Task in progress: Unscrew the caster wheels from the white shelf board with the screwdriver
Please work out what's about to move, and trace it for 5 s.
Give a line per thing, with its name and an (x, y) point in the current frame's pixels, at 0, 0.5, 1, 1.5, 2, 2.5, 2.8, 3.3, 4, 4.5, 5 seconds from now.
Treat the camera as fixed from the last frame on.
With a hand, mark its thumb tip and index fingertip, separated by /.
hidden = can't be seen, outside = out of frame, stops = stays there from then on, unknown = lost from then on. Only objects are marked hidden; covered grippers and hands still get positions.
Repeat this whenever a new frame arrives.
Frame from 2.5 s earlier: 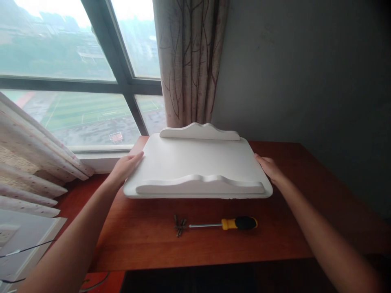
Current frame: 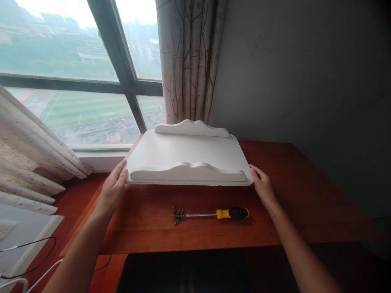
white scalloped rail: (189, 172) (189, 171) (189, 173) (190, 174) (192, 162) (192, 165) (192, 167) stops
left hand: (126, 169)/(126, 160) (139, 176)/(140, 168) (142, 178)/(141, 170) (141, 178)/(141, 170) (142, 167)/(141, 158) (147, 168)/(149, 160) (146, 170)/(148, 162) (139, 167)/(136, 153) (148, 142)/(147, 138) (162, 135)/(161, 133) (162, 135)/(161, 131)
right hand: (251, 169)/(247, 165) (241, 177)/(238, 172) (244, 179)/(242, 173) (247, 181)/(245, 175) (249, 169)/(247, 161) (241, 168)/(237, 161) (241, 169)/(235, 163) (248, 166)/(246, 162) (245, 149)/(244, 147) (229, 139)/(229, 135) (229, 138)/(229, 135)

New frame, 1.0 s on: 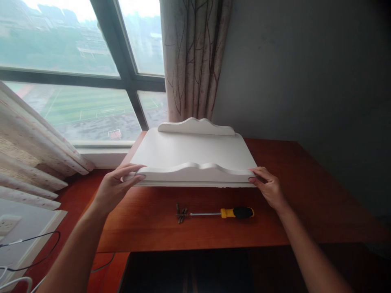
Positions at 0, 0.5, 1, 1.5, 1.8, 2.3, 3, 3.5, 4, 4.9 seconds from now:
white scalloped rail: (195, 173) (196, 173) (198, 161) (197, 163) (197, 165) stops
left hand: (145, 176)/(144, 168) (144, 177)/(144, 168) (146, 165)/(144, 155) (150, 165)/(152, 158) (149, 168)/(151, 160) (142, 165)/(139, 151) (151, 139)/(150, 135) (165, 132)/(164, 130) (165, 132)/(164, 128) (161, 136)/(161, 130)
right hand: (249, 178)/(247, 172) (253, 180)/(250, 173) (255, 168)/(253, 160) (246, 166)/(241, 160) (247, 167)/(240, 162) (252, 164)/(251, 160) (250, 147)/(249, 145) (233, 136)/(233, 133) (233, 136)/(233, 132) (236, 138)/(236, 134)

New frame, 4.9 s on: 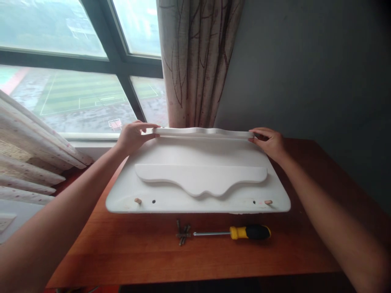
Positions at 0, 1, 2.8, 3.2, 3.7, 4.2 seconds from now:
white scalloped rail: (203, 132) (203, 142) (176, 129) stops
yellow and black screwdriver: (233, 233) (233, 233) (233, 233) (233, 232) (229, 230) (209, 212)
left hand: (158, 134)/(157, 126) (149, 144)/(154, 133) unknown
right hand: (249, 137)/(248, 132) (252, 150)/(247, 140) (253, 180)/(248, 169) (245, 237)/(237, 227) (239, 234)/(232, 229) (216, 216)/(210, 209)

